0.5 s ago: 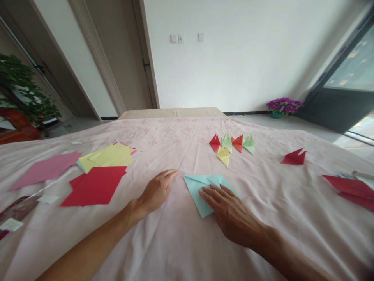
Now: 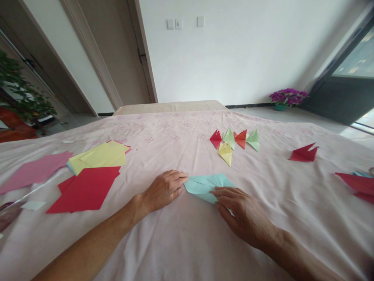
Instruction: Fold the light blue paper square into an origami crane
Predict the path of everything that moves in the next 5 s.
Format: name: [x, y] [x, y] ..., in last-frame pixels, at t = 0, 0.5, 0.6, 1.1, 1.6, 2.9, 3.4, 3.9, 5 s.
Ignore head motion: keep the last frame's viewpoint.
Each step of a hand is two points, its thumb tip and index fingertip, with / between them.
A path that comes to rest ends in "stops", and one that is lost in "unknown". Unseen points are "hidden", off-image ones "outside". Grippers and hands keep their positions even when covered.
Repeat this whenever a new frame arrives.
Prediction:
light blue paper square: [210, 188] [209, 186] [208, 185] [209, 181] [208, 180] [208, 180] stops
left hand: [182, 188]/[191, 181] [186, 181]/[190, 181] [186, 181]/[189, 181] [182, 180]/[188, 178] [181, 180]/[187, 178] [185, 178]/[185, 181] [185, 177]/[184, 181] [184, 178]/[184, 179] [188, 186]/[195, 182]
right hand: [219, 204]/[216, 211] [210, 194]/[217, 196] [208, 190]/[211, 192] [216, 188]/[207, 178] [211, 186]/[205, 179] [213, 184]/[207, 179] [214, 183]/[209, 178] [214, 185]/[208, 177] [216, 184]/[212, 174]

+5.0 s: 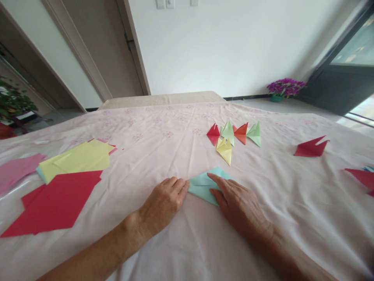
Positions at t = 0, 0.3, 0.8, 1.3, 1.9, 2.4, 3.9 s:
light blue paper square: [208, 186] [208, 186] [208, 183] [211, 185] [212, 187] [215, 191] [189, 215]
left hand: [181, 192]/[190, 186] [179, 196]/[193, 186] [175, 200]/[192, 186] [165, 200]/[181, 186] [192, 216]/[194, 190] [187, 220]/[192, 193] [156, 229]/[171, 208]
right hand: [215, 189]/[209, 176] [214, 189]/[210, 184] [211, 197]/[201, 188] [216, 202]/[202, 189] [212, 203]/[197, 189] [239, 218]/[219, 197] [221, 262]/[201, 219]

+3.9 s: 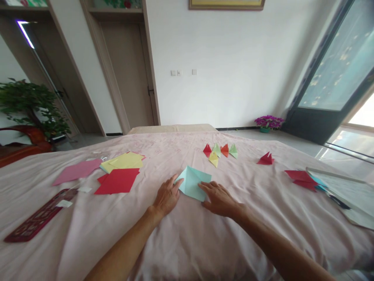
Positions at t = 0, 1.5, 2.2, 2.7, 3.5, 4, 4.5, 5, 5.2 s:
left hand: [176, 190]/[184, 179] [181, 190]/[182, 186] [181, 187]/[185, 179] [181, 184]/[184, 177] [181, 184]/[184, 175] [180, 182]/[181, 171] [178, 179]/[179, 171] stops
right hand: [207, 202]/[198, 185] [192, 179]/[194, 179] [199, 172]/[196, 169] [195, 171]/[192, 171] [201, 179]/[189, 176] [200, 179]/[186, 175] stops

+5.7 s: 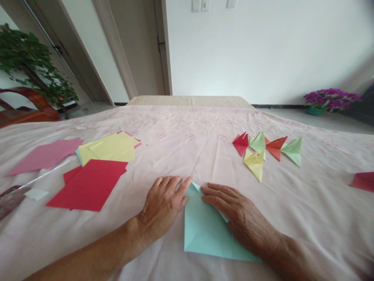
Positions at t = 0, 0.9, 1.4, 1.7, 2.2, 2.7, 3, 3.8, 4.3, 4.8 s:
left hand: [185, 195]/[193, 178] [186, 193]/[192, 183] [186, 194]/[192, 184] [186, 194]/[193, 184] [185, 193]/[192, 184] [185, 192]/[192, 184] [183, 191]/[190, 185] [195, 201]/[202, 190] [195, 205]/[202, 188] [193, 207]/[197, 187]
right hand: [225, 210]/[201, 200] [229, 203]/[212, 199] [229, 206]/[215, 203] [230, 207]/[216, 206] [228, 209]/[215, 209] [226, 212]/[215, 212] [229, 225]/[224, 228] [219, 209]/[202, 194] stops

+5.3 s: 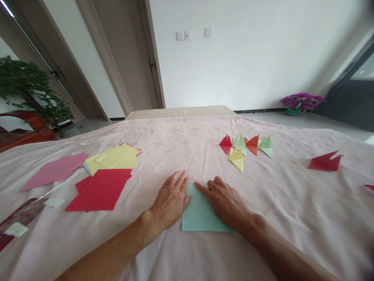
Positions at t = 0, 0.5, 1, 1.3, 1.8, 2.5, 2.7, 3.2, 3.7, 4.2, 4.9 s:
light blue paper square: [203, 207] [202, 207] [202, 207] [202, 207] [205, 208] [209, 203] [216, 200] [222, 197] [222, 190] stops
left hand: [191, 196]/[191, 179] [190, 195]/[191, 180] [191, 195]/[191, 181] [191, 195]/[193, 181] [190, 200]/[193, 182] [168, 192]/[183, 178] [182, 191]/[194, 179] [189, 191]/[198, 184] [192, 190]/[197, 186] [194, 186]/[196, 186] [196, 185]/[196, 185]
right hand: [210, 195]/[195, 184] [209, 196]/[195, 184] [209, 196]/[196, 185] [209, 196]/[196, 185] [232, 204]/[215, 193] [227, 216]/[205, 209] [238, 214]/[213, 198] [236, 214]/[220, 203] [231, 191]/[236, 202] [233, 190]/[236, 196] [232, 191]/[235, 196]

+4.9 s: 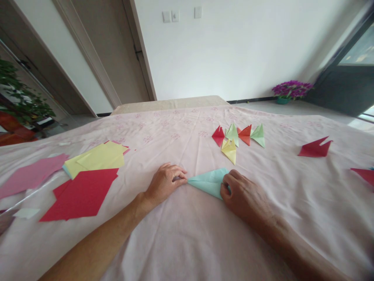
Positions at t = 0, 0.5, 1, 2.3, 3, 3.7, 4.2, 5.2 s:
light blue paper square: [214, 183] [214, 183] [216, 184] [216, 186] [217, 185] [222, 186] [221, 186] [219, 186]
left hand: [187, 181]/[187, 181] [187, 180]/[186, 180] [188, 179]/[187, 180] [194, 184]/[203, 183] [199, 211]/[207, 188] [195, 212]/[206, 190] [193, 213]/[204, 192] [187, 218]/[199, 195]
right hand: [225, 185]/[227, 190] [226, 186]/[227, 190] [226, 186]/[225, 190] [225, 187]/[211, 177] [234, 190]/[214, 185] [205, 228]/[204, 196] [230, 237]/[227, 208] [224, 203]/[229, 178]

